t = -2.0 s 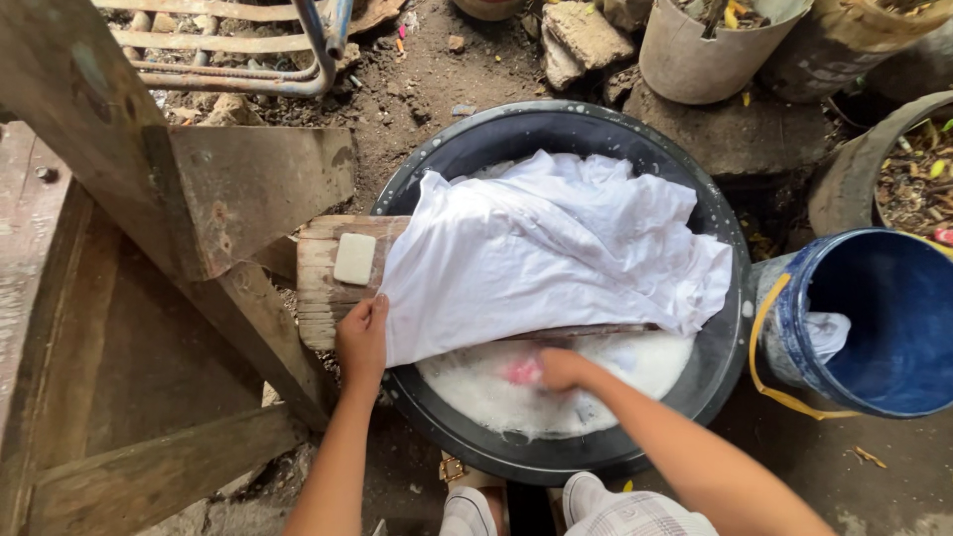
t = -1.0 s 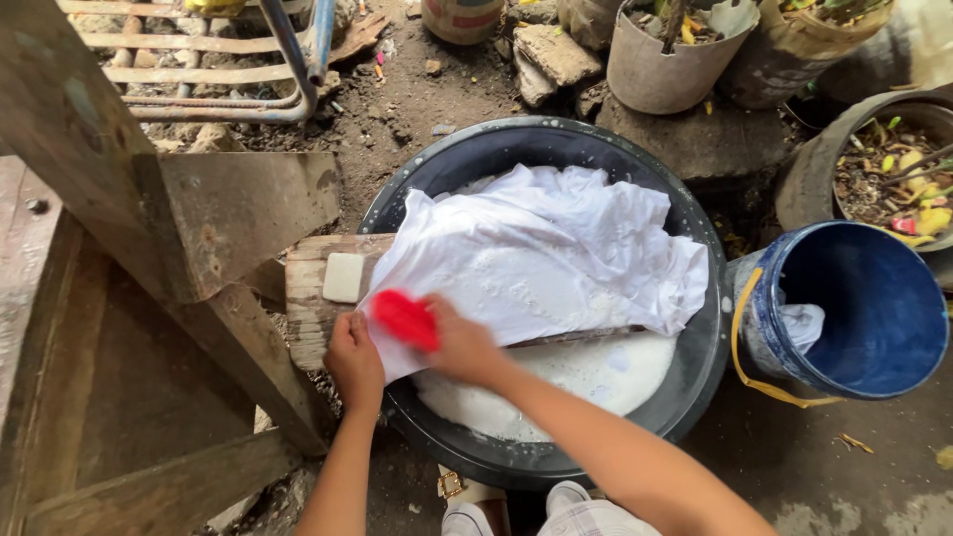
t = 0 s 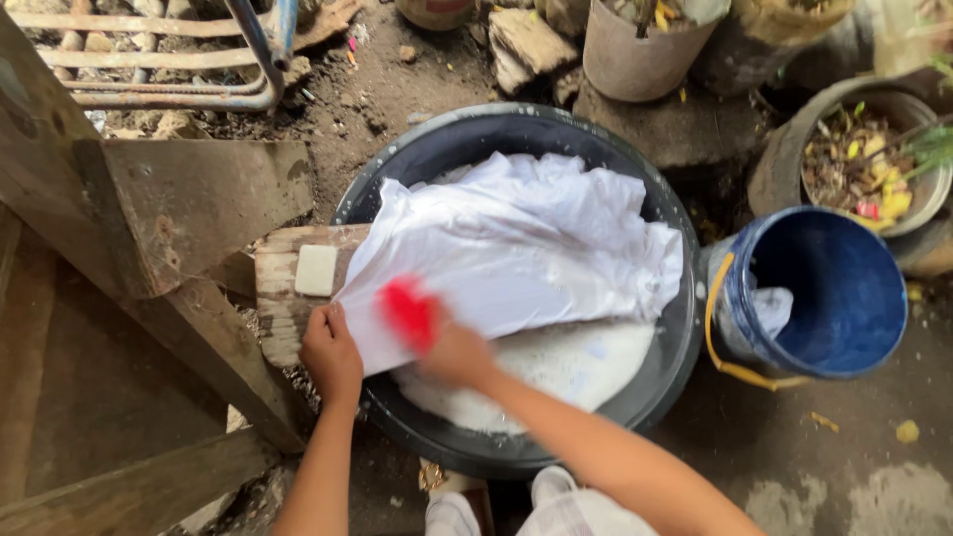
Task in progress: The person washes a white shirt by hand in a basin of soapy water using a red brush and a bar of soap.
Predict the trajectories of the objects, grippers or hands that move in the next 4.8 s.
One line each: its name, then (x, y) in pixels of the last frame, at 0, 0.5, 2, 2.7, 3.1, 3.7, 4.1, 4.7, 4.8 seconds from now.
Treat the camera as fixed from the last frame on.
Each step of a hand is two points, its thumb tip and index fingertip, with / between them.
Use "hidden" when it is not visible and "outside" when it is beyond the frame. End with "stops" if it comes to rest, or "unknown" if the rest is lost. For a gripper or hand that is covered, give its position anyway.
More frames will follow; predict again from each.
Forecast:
red scrub brush: (408, 313) (515, 270) (576, 231) (601, 263) (509, 369) (378, 280) (496, 244) (455, 266) (430, 303)
left hand: (337, 306)/(341, 320) (335, 308)/(343, 322) (329, 290)/(355, 272) (394, 328)/(383, 321) (382, 297)/(368, 302) (361, 293)/(360, 302) (352, 293)/(354, 306) (348, 290)/(344, 299) (348, 290)/(343, 299)
right hand: (456, 324)/(478, 291) (506, 295)/(533, 267) (561, 246)/(597, 223) (588, 291)/(602, 255) (514, 398)/(524, 376) (385, 297)/(412, 255) (485, 259)/(507, 234) (472, 296)/(494, 255) (466, 316)/(482, 269)

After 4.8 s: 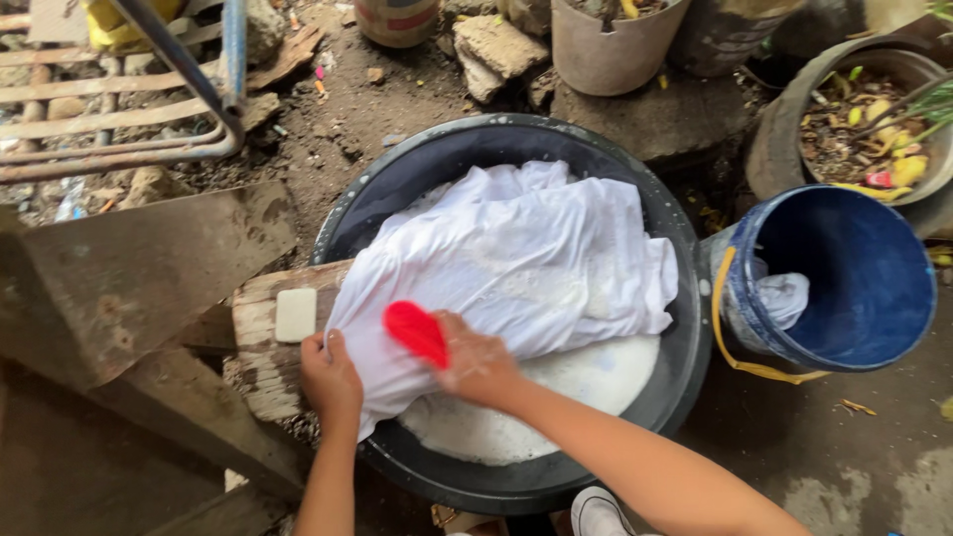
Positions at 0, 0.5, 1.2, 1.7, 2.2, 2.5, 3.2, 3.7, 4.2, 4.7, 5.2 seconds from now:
white shirt: (503, 275) (500, 278) (495, 280) (497, 284) (473, 185) (516, 286) (506, 278) (505, 270) stops
red scrub brush: (417, 333) (436, 347) (495, 241) (581, 232) (749, 55) (689, 209) (519, 402) (398, 299) (396, 314) (396, 299) (411, 315)
left hand: (332, 332)/(330, 340) (332, 335)/(332, 345) (329, 337)/(332, 349) (386, 323)/(369, 328) (209, 155)/(232, 148) (378, 350)/(365, 348) (382, 344)/(367, 354) (347, 333)/(349, 344) (343, 336)/(345, 344) (342, 336)/(346, 347) (354, 334)/(358, 345)
right hand: (456, 342)/(466, 291) (459, 346)/(475, 302) (493, 262)/(509, 229) (571, 257)/(600, 227) (701, 94)/(736, 66) (669, 244)/(709, 212) (528, 403)/(533, 383) (405, 324)/(435, 271) (414, 327)/(431, 280) (413, 313)/(432, 269) (429, 320)/(448, 275)

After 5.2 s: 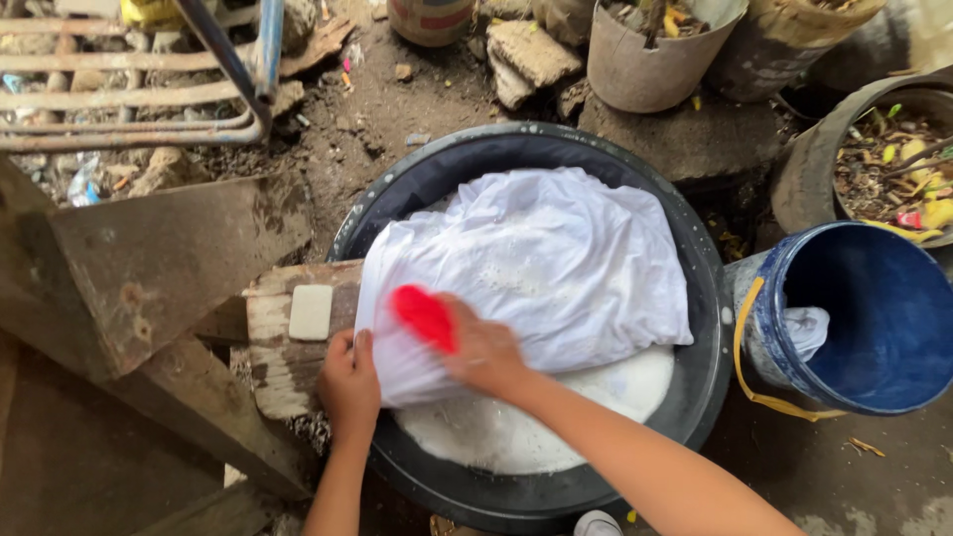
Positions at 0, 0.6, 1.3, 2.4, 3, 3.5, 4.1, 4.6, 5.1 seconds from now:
white shirt: (524, 277) (506, 283) (528, 297) (526, 286) (531, 300) (527, 296) (529, 297) (529, 294) (526, 289)
red scrub brush: (424, 319) (547, 266) (694, 257) (433, 364) (465, 282) (431, 309) (443, 305) (467, 277) (498, 252)
left hand: (366, 334)/(369, 346) (307, 350)/(321, 352) (407, 336)/(405, 336) (370, 345)/(374, 348) (372, 335)/(371, 349) (369, 340)/(370, 350) stops
right hand: (443, 326)/(465, 280) (536, 293)/(567, 257) (678, 278)/(718, 264) (442, 387)/(434, 354) (459, 305)/(480, 277) (427, 330)/(456, 287) (452, 333)/(470, 287) (470, 298)/(492, 251) (489, 276)/(510, 241)

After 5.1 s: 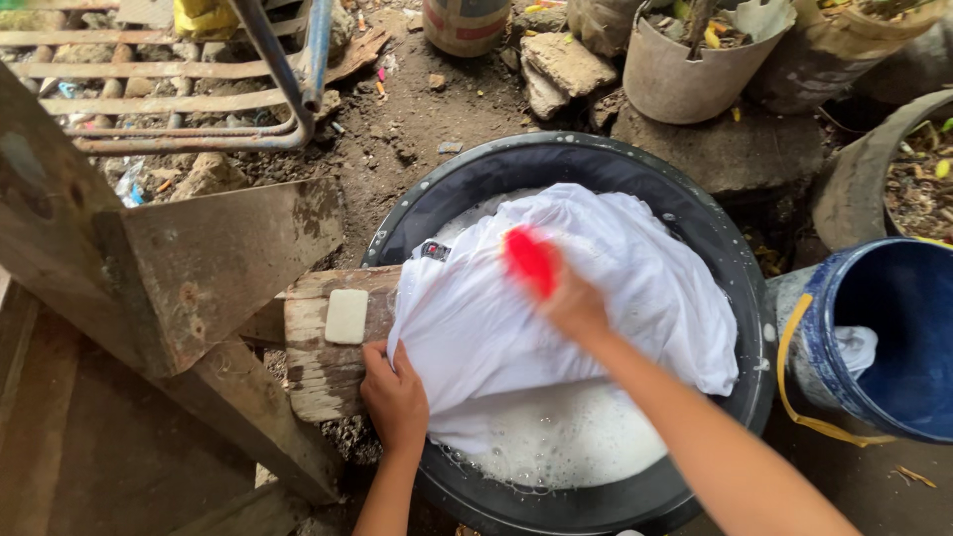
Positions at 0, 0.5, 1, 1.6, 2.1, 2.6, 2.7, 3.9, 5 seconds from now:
white shirt: (558, 301) (551, 306) (552, 310) (558, 310) (559, 314) (549, 308) (543, 308) (550, 314) (539, 303)
red scrub brush: (530, 262) (542, 262) (594, 283) (524, 313) (446, 308) (438, 313) (425, 342) (567, 435) (503, 284)
left hand: (396, 347)/(397, 355) (398, 348)/(398, 354) (401, 351)/(403, 358) (401, 345)/(399, 354) (383, 346)/(395, 360) (381, 346)/(388, 357) (375, 344)/(383, 357) (433, 325)/(431, 330) (403, 323)/(408, 336)
right hand: (521, 286)/(542, 252) (520, 289)/(545, 256) (565, 313)/(596, 274) (519, 343)/(542, 300) (459, 344)/(470, 284) (456, 321)/(481, 274) (453, 338)/(471, 287) (590, 454)/(582, 421) (508, 309)/(534, 271)

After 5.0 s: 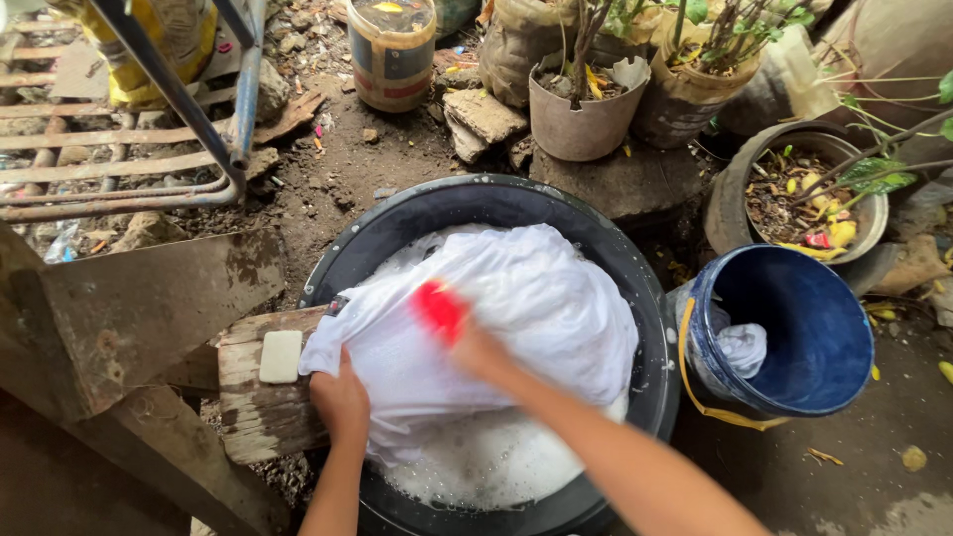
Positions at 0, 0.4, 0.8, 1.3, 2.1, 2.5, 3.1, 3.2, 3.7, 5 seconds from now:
white shirt: (476, 328) (477, 332) (472, 333) (468, 341) (466, 332) (472, 283) (466, 338) (464, 334) (475, 328) (458, 336)
red scrub brush: (439, 313) (487, 276) (505, 257) (509, 254) (576, 276) (665, 186) (513, 440) (514, 438) (383, 340) (520, 315)
left hand: (346, 357)/(353, 369) (344, 354)/(345, 362) (342, 351)/(343, 357) (349, 376)/(354, 387) (351, 343)/(389, 353) (347, 281)/(367, 285) (332, 365)/(333, 362) (331, 354)/(338, 360) (356, 353)/(341, 359) (349, 378)/(346, 390)
right hand: (445, 335)/(469, 298) (476, 308)/(505, 272) (487, 286)/(510, 256) (488, 277)/(513, 251) (567, 290)/(598, 277) (641, 203)/(676, 195) (540, 446)/(523, 418) (531, 444)/(524, 425) (382, 372)/(402, 335) (540, 347)/(533, 302)

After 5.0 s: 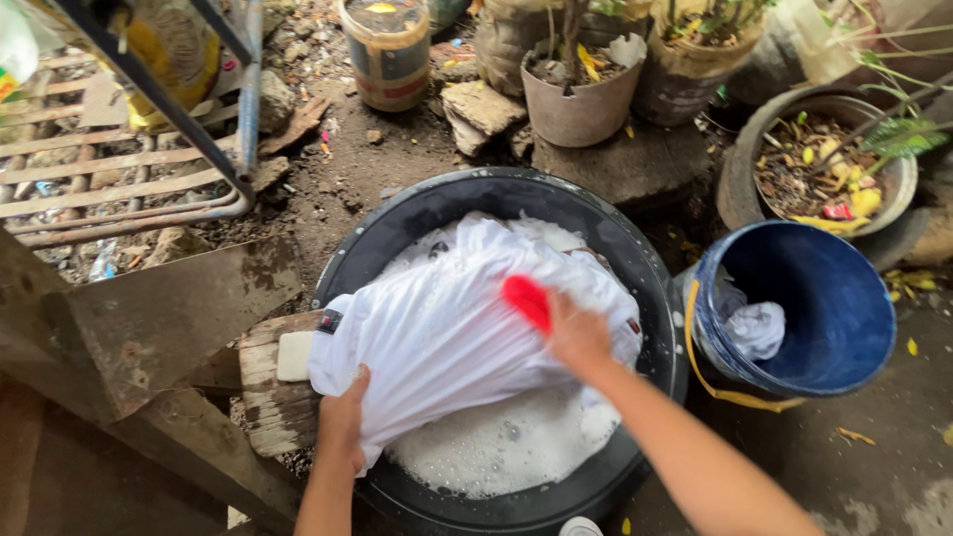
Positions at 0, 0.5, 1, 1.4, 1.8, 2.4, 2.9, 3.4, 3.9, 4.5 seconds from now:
white shirt: (469, 328) (474, 314) (475, 339) (470, 336) (483, 326) (483, 328) (477, 331) (470, 331) (471, 339) (458, 366)
red scrub brush: (529, 304) (607, 180) (616, 307) (554, 437) (435, 330) (423, 319) (421, 347) (627, 278) (647, 328) (660, 395)
left hand: (367, 371)/(366, 383) (351, 265)/(367, 268) (384, 367)/(382, 368) (371, 353)/(385, 358) (401, 353)/(389, 362) (389, 361)/(386, 371) (390, 362)/(390, 387) (394, 359)/(386, 377) (379, 279)/(390, 281) (412, 197)/(422, 231)
right hand: (550, 335)/(541, 290) (589, 202)/(613, 183) (606, 328)/(618, 304) (573, 431)/(556, 407) (436, 357)/(441, 326) (466, 339)/(466, 296) (448, 367)/(453, 327) (611, 303)/(649, 281) (618, 332)/(667, 317) (552, 332)/(569, 282)

